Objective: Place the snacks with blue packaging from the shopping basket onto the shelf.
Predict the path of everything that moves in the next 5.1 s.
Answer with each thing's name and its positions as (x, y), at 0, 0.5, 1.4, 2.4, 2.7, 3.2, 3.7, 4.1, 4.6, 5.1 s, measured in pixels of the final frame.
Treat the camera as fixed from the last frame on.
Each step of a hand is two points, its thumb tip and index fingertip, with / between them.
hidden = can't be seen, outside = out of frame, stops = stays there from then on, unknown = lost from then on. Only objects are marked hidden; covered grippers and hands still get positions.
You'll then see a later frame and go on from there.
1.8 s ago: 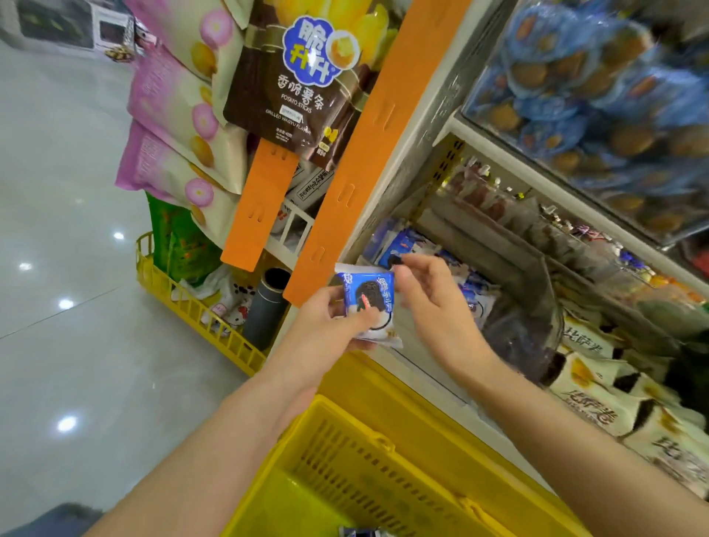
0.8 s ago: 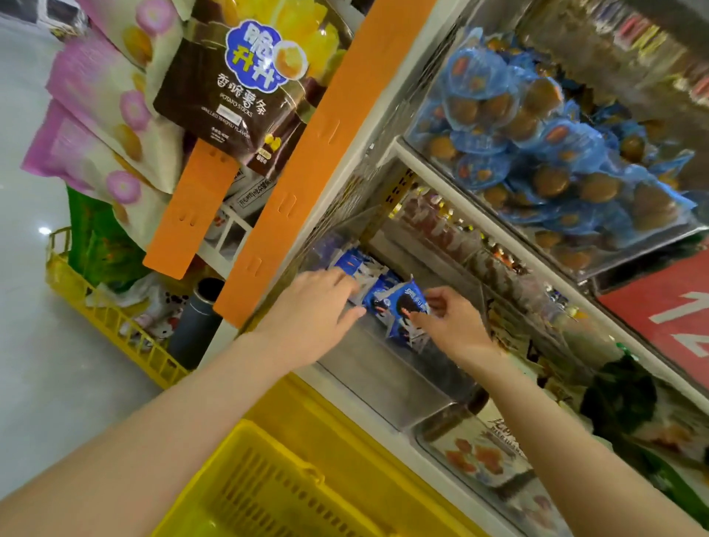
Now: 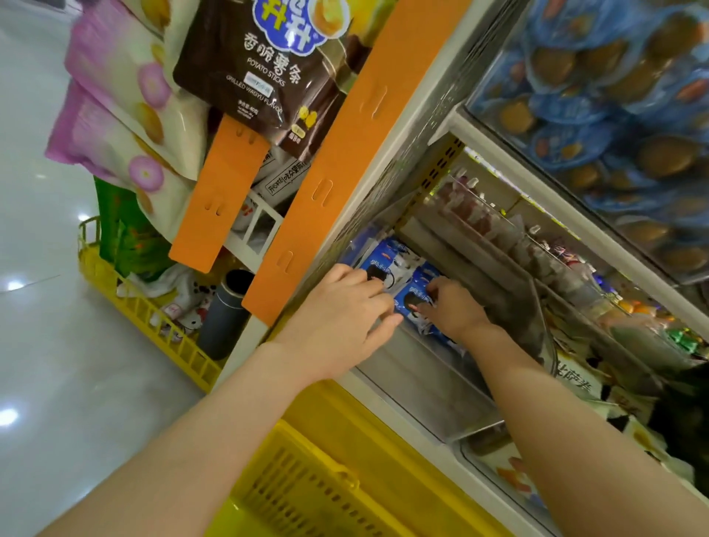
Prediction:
blue and white cookie packet: hidden hidden outside outside outside outside outside outside (334, 394) (306, 326)
blue and white cookie packet: hidden hidden hidden hidden hidden outside outside outside (507, 404) (391, 274)
left hand: (404, 308)/(386, 315) (406, 371)/(417, 321) (209, 511)/(202, 502) outside outside outside outside outside (350, 398)/(335, 356) (315, 325)/(301, 301)
right hand: (418, 303)/(424, 287) (441, 412)/(440, 369) outside outside outside outside outside outside (485, 413)/(498, 376) (386, 279)/(404, 260)

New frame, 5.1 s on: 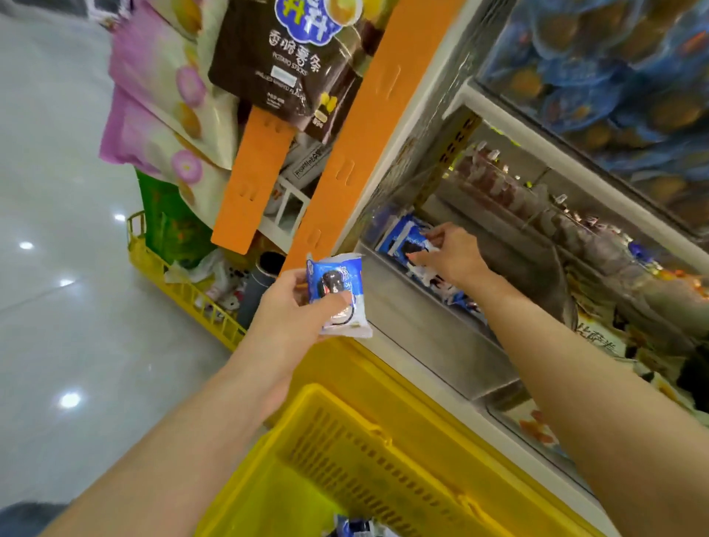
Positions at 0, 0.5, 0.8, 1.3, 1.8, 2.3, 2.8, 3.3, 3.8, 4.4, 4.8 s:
blue and white cookie packet: (338, 295) (343, 293) (359, 296) (466, 340) (483, 300) (474, 302) stops
blue and white cookie packet: (413, 248) (399, 243) (403, 248) stops
left hand: (346, 292)/(332, 273) (352, 289)/(337, 270) (355, 285)/(355, 271) (437, 357)/(426, 312) (437, 287)/(419, 294) (435, 283)/(425, 286) (416, 327)/(427, 301) (269, 442)/(268, 439) (269, 436)/(259, 446) (299, 485)/(301, 443) outside
right hand: (409, 252)/(426, 234) (396, 250)/(406, 228) (422, 230)/(419, 222) (464, 339)/(465, 322) (479, 302)/(489, 286) (471, 300)/(477, 284) (466, 383)/(465, 340) outside outside outside outside

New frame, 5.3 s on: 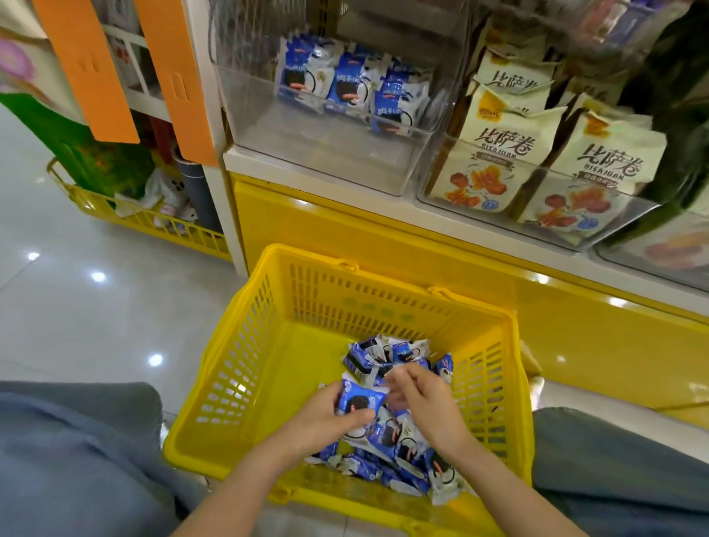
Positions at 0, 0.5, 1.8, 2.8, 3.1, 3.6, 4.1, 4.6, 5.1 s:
blue and white cookie packet: (359, 406) (349, 400) (307, 226) (208, 118) (211, 113) (267, 151) (353, 55) (344, 96) (342, 99)
blue and white cookie packet: hidden (431, 407) (354, 235) (292, 72) (291, 83) stops
left hand: (375, 408)/(371, 392) (358, 393)/(353, 386) (344, 232)/(336, 199) (212, 101)/(217, 101) (212, 95)/(223, 96) (267, 121)/(274, 127) (303, 72)/(297, 68) (292, 71)/(295, 94) (289, 126)/(296, 125)
right hand: (390, 370)/(384, 385) (420, 430)/(433, 399) (353, 248)/(349, 245) (292, 87)/(306, 73) (287, 29)/(303, 23) (267, 174)/(266, 145) (351, 61)/(366, 35) (344, 101)/(350, 81) (341, 158)/(343, 145)

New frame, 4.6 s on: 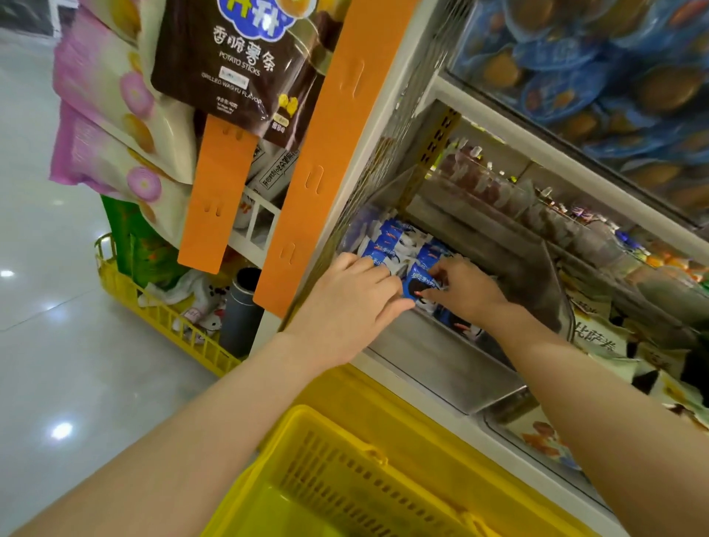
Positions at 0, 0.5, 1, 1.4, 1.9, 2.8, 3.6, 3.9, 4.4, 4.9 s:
blue and white cookie packet: outside outside outside outside outside outside outside outside (375, 515) (323, 338)
blue and white cookie packet: hidden hidden hidden hidden hidden hidden outside outside outside (462, 267)
left hand: (419, 296)/(398, 296) (420, 367)/(411, 349) (256, 525)/(254, 486) (234, 511)/(224, 501) (232, 508)/(223, 501) outside outside outside (402, 534)/(382, 474) (329, 331)/(318, 298)
right hand: (421, 290)/(428, 273) (456, 405)/(450, 379) outside outside outside outside outside outside outside (460, 263)/(463, 259)

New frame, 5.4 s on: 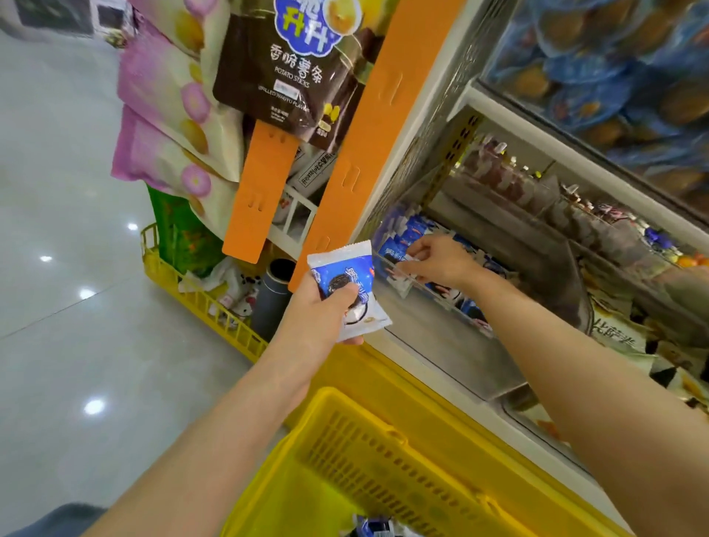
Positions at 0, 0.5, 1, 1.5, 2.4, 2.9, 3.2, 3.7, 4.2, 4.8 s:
blue and white cookie packet: (348, 290) (383, 299) (493, 338) (454, 287) (449, 302) stops
left hand: (353, 282)/(345, 260) (380, 308)/(381, 290) (449, 354)/(450, 312) (443, 281)/(437, 275) (431, 336)/(441, 306) (287, 461)/(283, 442) (286, 448)/(277, 443) (291, 475)/(290, 437) outside outside
right hand: (396, 264)/(406, 254) (436, 243)/(430, 246) (485, 339)/(493, 317) (452, 291)/(459, 275) (481, 376)/(478, 330) outside outside outside/(387, 536) outside outside

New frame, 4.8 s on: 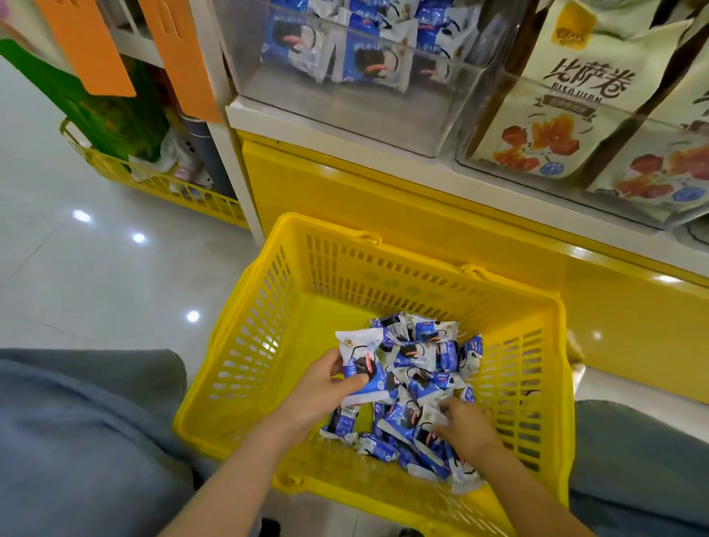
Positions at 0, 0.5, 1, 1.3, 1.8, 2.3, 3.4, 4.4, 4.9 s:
blue and white cookie packet: (363, 365) (342, 364) (337, 301) (325, 231) (201, 99) (169, 73) (300, 68) (283, 45) (254, 39)
blue and white cookie packet: (439, 416) (419, 376) (398, 285) (395, 245) outside (280, 44) outside hidden hidden
left hand: (367, 371)/(365, 348) (354, 362)/(347, 345) (355, 287)/(349, 266) (344, 213)/(336, 198) (193, 61)/(197, 55) (145, 32)/(163, 41) (333, 70)/outside (245, 18)/outside (267, 94)/(274, 52)
right hand: (426, 422)/(435, 406) (431, 357)/(439, 369) (417, 291)/(431, 272) (400, 236)/(380, 241) outside (286, 36)/(284, 27) (289, 8)/outside outside/(274, 40) (326, 91)/(320, 63)

